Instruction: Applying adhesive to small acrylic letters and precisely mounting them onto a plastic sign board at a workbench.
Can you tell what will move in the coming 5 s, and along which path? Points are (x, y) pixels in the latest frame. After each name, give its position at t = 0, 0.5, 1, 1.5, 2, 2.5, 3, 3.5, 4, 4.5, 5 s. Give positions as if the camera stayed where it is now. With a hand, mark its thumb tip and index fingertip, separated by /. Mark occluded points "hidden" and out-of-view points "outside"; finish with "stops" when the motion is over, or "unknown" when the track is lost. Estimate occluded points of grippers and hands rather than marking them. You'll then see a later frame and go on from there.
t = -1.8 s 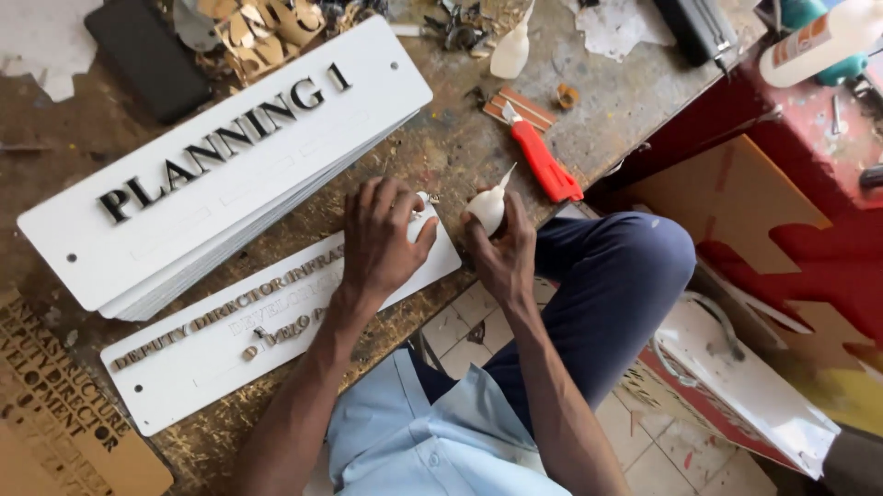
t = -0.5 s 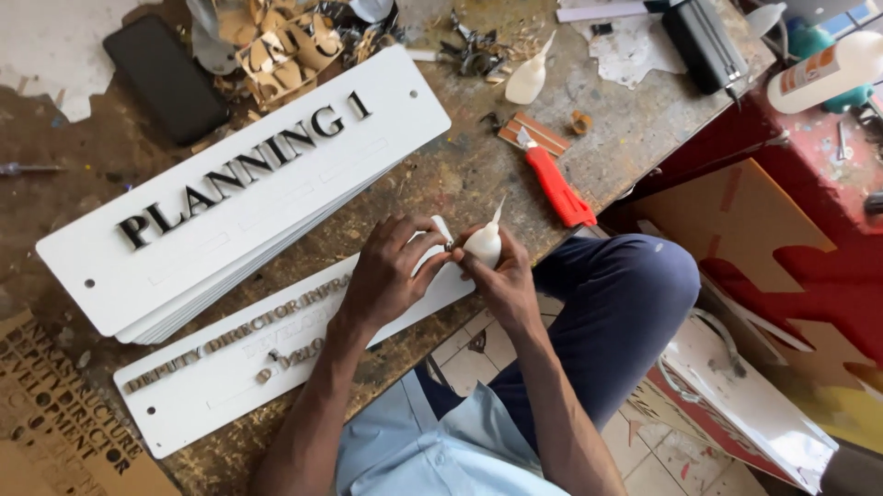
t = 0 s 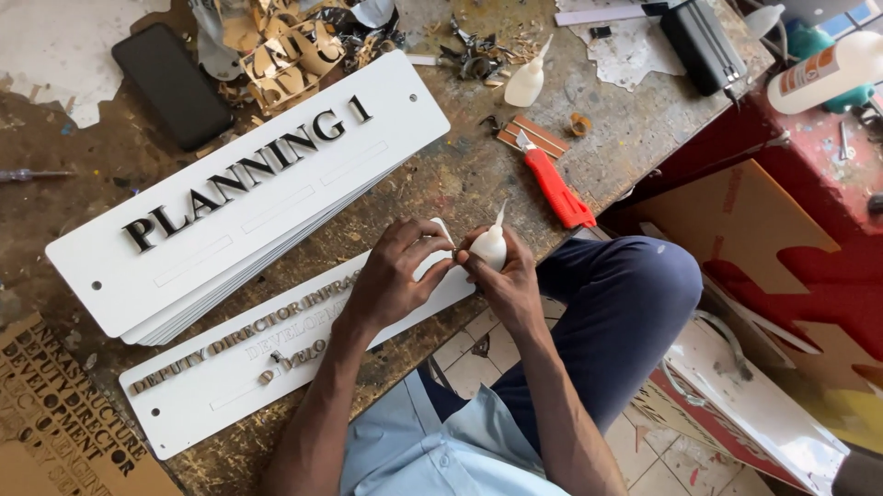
small white glue bottle with nozzle: (488, 248) (507, 223) (510, 231) (503, 231) (499, 228) (498, 228) (498, 228) (496, 229) (498, 230) stops
small acrylic letter E: (454, 252) (427, 246) (417, 244) stops
left hand: (449, 260)/(450, 250) (427, 253)/(423, 242) (419, 249)/(412, 241) stops
right hand: (457, 251)/(466, 240) (493, 226)/(507, 191) (494, 228)/(510, 216) (492, 225)/(497, 224) (485, 222)/(491, 225) (485, 223)/(492, 226) (483, 224)/(491, 226) (483, 224)/(489, 225) (484, 226)/(491, 226) stops

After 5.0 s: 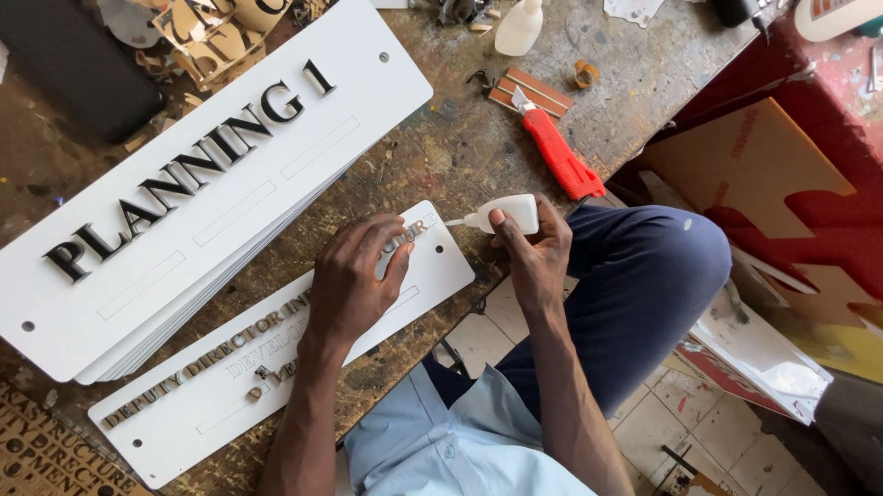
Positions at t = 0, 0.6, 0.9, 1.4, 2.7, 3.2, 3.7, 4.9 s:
small white glue bottle with nozzle: (506, 215) (508, 212) (504, 213) (505, 213) (506, 210) (513, 209) (529, 206) (500, 186)
small acrylic letter E: (408, 238) (407, 238) (408, 238) (408, 237) (408, 237) (410, 238) (428, 222) (430, 221)
left hand: (409, 246)/(404, 233) (407, 244)/(404, 232) (409, 244)/(404, 233) (407, 244)/(403, 233) (407, 244)/(403, 233) (407, 245)/(404, 235) (429, 232)/(423, 219) (429, 230)/(418, 222)
right hand: (490, 211)/(497, 212) (494, 208)/(499, 206) (489, 211)/(497, 208) (488, 208)/(494, 209) (491, 207)/(497, 204) (502, 204)/(506, 199) (529, 204)/(529, 192) (481, 189)/(511, 156)

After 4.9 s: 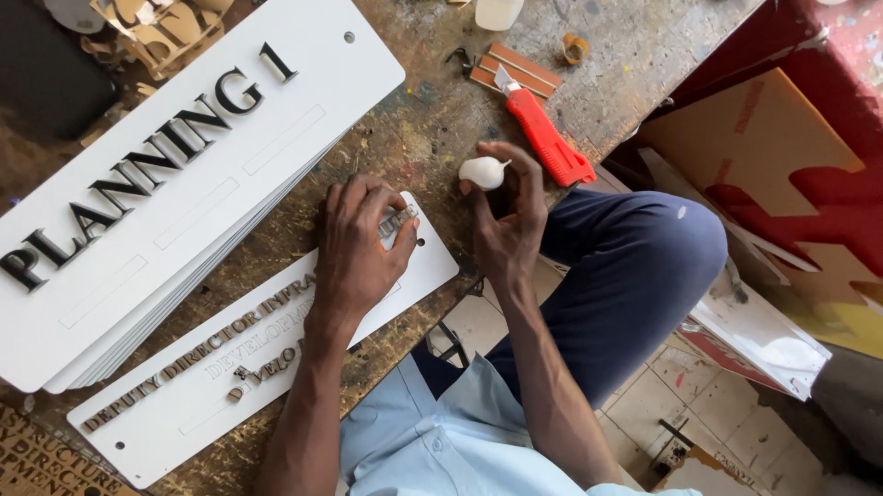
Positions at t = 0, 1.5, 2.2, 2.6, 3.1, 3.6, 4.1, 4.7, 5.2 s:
right hand: (463, 177)/(493, 142) (423, 210)/(420, 210) (424, 211)/(421, 210) (422, 209)/(420, 209) (426, 210)/(423, 206) (430, 212)/(426, 206) (428, 212)/(420, 206) (429, 212)/(417, 210) (427, 213)/(416, 216)

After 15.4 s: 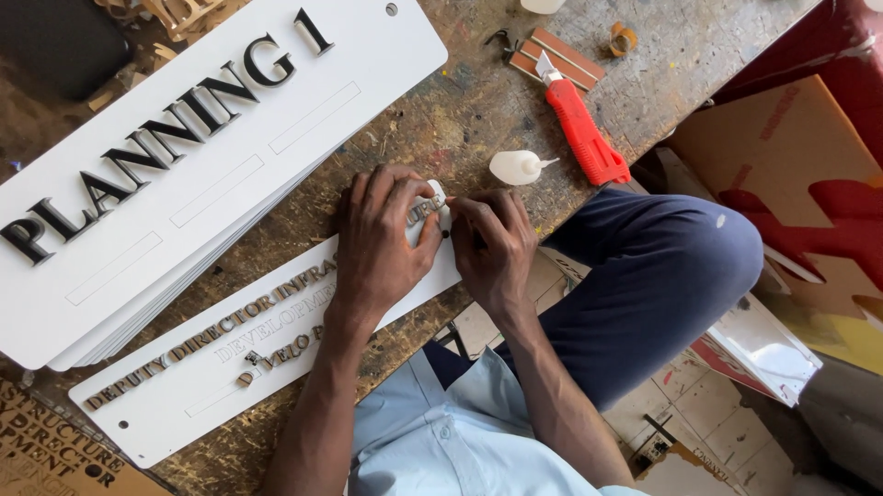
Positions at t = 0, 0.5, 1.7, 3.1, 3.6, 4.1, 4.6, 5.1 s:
small white glue bottle with nozzle: (516, 167) (516, 167) (507, 189) (503, 209) (522, 234) (485, 245) (474, 244) (464, 254)
white Deputy Director sign board: (279, 322) (279, 322) (294, 315) (310, 273) (381, 225) (384, 235) stops
small acrylic letter E: (437, 203) (541, 96) stops
left hand: (430, 217)/(428, 201) (404, 205)/(401, 192) (387, 325)/(360, 231) (312, 365)/(259, 264) (377, 306)/(330, 208) (318, 287)/(307, 250) (366, 281)/(354, 267) (364, 277)/(357, 269)
right hand: (461, 207)/(445, 202) (462, 210)/(452, 206) (484, 189)/(502, 156) (480, 209)/(519, 177) (499, 234)/(547, 198) (462, 252)/(492, 216) (452, 246)/(475, 216) (440, 257)/(458, 232)

